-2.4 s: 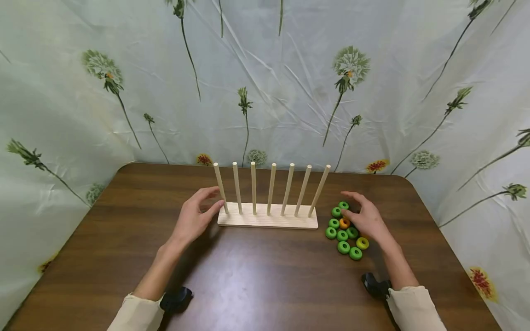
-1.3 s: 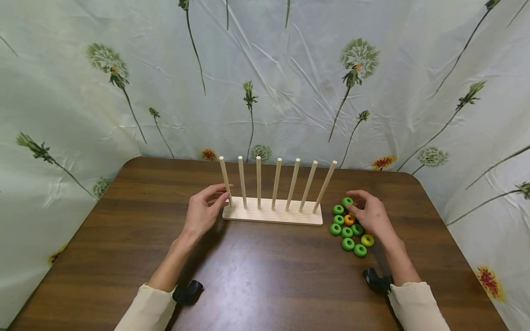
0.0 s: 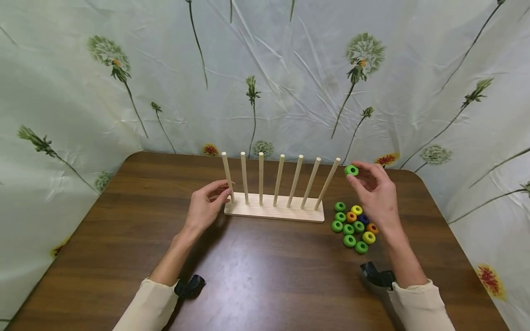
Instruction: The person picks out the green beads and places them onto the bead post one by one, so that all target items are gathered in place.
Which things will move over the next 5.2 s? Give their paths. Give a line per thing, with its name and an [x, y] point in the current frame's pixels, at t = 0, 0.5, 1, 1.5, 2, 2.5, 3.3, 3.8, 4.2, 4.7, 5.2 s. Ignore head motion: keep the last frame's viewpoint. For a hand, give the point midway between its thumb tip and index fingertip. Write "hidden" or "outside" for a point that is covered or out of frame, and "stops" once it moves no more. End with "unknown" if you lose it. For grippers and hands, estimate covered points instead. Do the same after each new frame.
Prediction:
green wooden bead: [351, 170] [353, 164] [348, 163] [342, 160] [338, 157] [328, 153] [311, 152] [304, 152] [297, 153] [292, 154] [287, 156]
right hand: [349, 170] [351, 165] [347, 164] [341, 161] [337, 158] [326, 154] [311, 153] [303, 154] [296, 155] [290, 157] [286, 157]

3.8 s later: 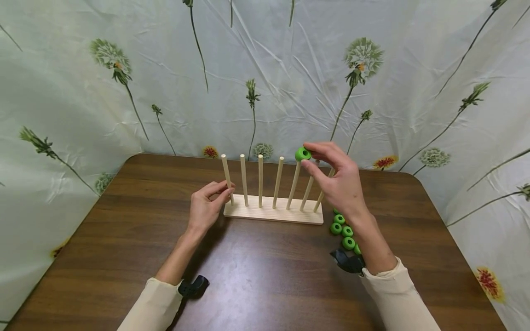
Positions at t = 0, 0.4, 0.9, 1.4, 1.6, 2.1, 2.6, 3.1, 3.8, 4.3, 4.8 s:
green wooden bead: [303, 154] [296, 155] [292, 156] [287, 158] [286, 156] [283, 157] [274, 207] stops
right hand: [302, 155] [296, 156] [289, 159] [285, 158] [284, 158] [281, 158] [285, 158] [296, 157] [323, 156] [339, 162] [338, 174]

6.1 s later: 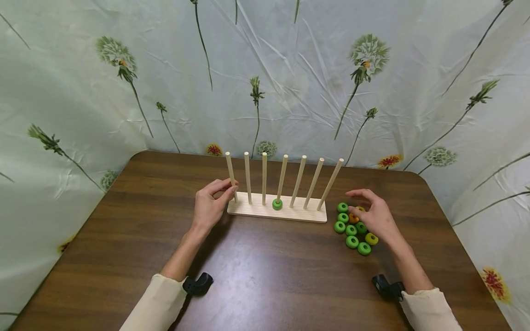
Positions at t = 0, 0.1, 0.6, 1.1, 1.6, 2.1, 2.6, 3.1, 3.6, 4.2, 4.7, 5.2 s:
green wooden bead: [343, 208] [343, 208] [343, 208] [343, 208] [342, 205] [346, 190] [348, 179] [351, 171] [356, 162] [348, 155] [331, 151] [312, 151]
right hand: [348, 202] [348, 203] [348, 205] [344, 207] [342, 206] [346, 191] [346, 179] [351, 170] [357, 162] [348, 156] [330, 152] [311, 152]

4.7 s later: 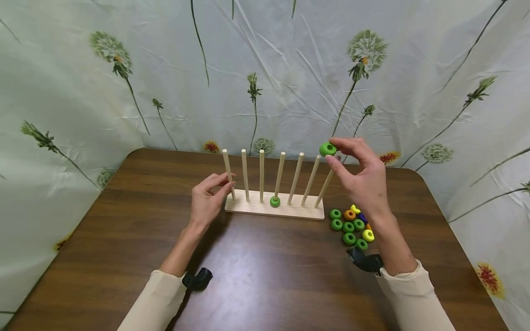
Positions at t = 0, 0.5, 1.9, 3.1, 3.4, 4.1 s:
green wooden bead: [328, 149] [309, 149] [286, 151] [275, 197] stops
right hand: [328, 150] [308, 149] [284, 152] [299, 150] [315, 149] [341, 167]

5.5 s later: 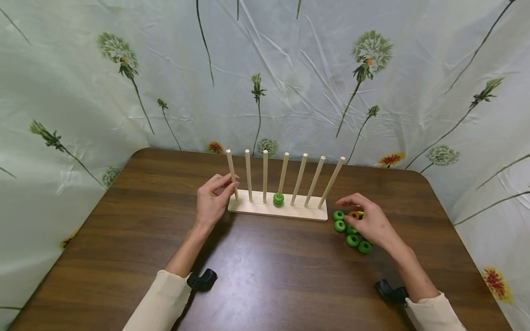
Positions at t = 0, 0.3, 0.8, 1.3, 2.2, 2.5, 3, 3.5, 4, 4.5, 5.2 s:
green wooden bead: [339, 215] [339, 215] [339, 215] [340, 213] [348, 187] [352, 178] [356, 164] [356, 152] [338, 150] [317, 151] [295, 153]
right hand: [341, 212] [341, 215] [337, 216] [337, 212] [345, 186] [350, 178] [355, 163] [353, 151] [337, 151] [315, 151] [292, 153]

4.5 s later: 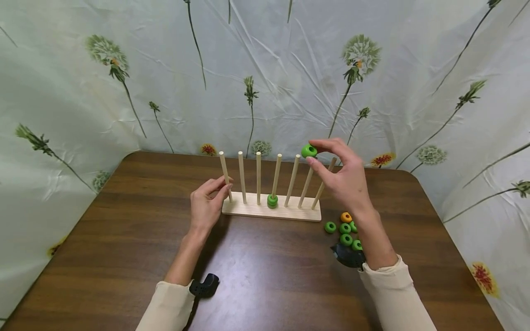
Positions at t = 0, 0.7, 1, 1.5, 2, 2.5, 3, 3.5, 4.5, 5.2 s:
green wooden bead: [309, 152] [287, 154] [282, 154] [281, 156] [274, 194] stops
right hand: [307, 152] [285, 154] [279, 155] [277, 158] [280, 154] [286, 154] [312, 152] [333, 160] [337, 187] [334, 211]

